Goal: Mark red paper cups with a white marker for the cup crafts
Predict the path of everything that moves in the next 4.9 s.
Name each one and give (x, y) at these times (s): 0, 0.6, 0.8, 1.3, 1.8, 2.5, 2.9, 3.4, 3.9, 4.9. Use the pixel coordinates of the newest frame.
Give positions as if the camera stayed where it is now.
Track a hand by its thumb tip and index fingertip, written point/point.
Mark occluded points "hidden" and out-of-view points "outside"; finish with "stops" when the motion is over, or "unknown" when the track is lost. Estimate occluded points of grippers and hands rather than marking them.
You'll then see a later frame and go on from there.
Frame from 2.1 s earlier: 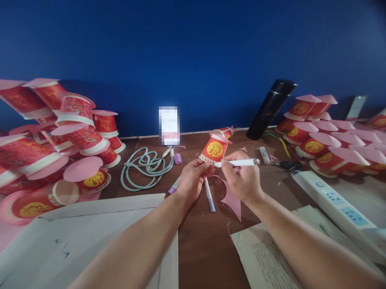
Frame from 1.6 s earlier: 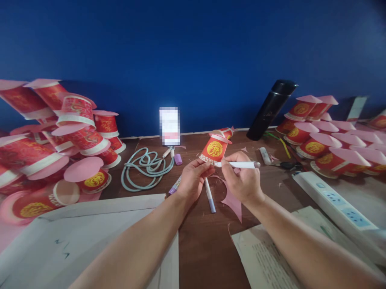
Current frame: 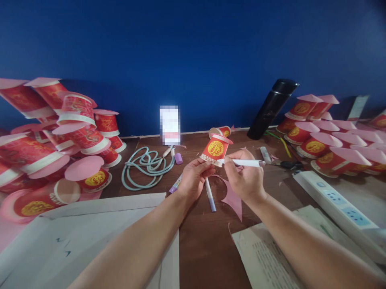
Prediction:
white marker: (247, 162) (243, 164) (242, 164) (242, 164) (241, 164) (239, 164) (237, 166) (238, 166) (241, 164) (241, 163)
right hand: (227, 158)/(228, 161) (225, 160)/(225, 162) (224, 161)/(225, 162) (225, 160)/(225, 163) (223, 161)/(224, 164) (222, 161)/(223, 164) (221, 162)/(222, 164) (221, 163)/(223, 164) (224, 160)/(225, 161) (224, 160)/(226, 161)

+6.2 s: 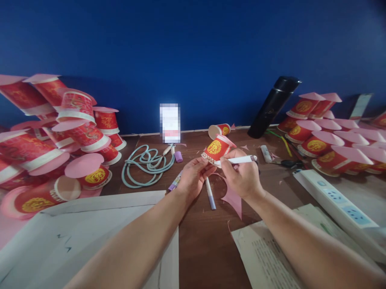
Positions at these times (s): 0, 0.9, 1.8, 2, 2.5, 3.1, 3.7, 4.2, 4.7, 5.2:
red paper cup with pink roof: (218, 149) (215, 147) (213, 148) (213, 148) (213, 148) (212, 149) (213, 149) (206, 143) (215, 143) (210, 142)
left hand: (210, 159)/(210, 158) (211, 159)/(208, 157) (211, 159)/(208, 159) (211, 160)/(207, 159) (210, 160)/(207, 159) (210, 160)/(207, 159) (210, 160)/(208, 159) (203, 156)/(199, 156) (207, 156)/(206, 155) (205, 156)/(206, 154)
right hand: (223, 159)/(224, 161) (220, 160)/(222, 161) (221, 160)/(222, 161) (221, 160)/(222, 161) (224, 157)/(225, 159) (222, 158)/(224, 162) (223, 159)/(224, 162) (228, 152)/(225, 146) (223, 156)/(227, 151) (227, 150)/(229, 148)

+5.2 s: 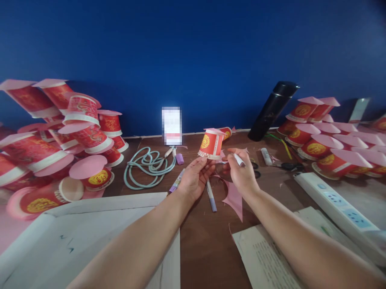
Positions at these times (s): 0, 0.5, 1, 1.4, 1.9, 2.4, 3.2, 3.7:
white marker: (239, 160) (239, 174) (237, 171) stops
right hand: (228, 153)/(229, 151) (220, 166)/(218, 160) (220, 165)/(218, 163) (219, 166)/(218, 164) stops

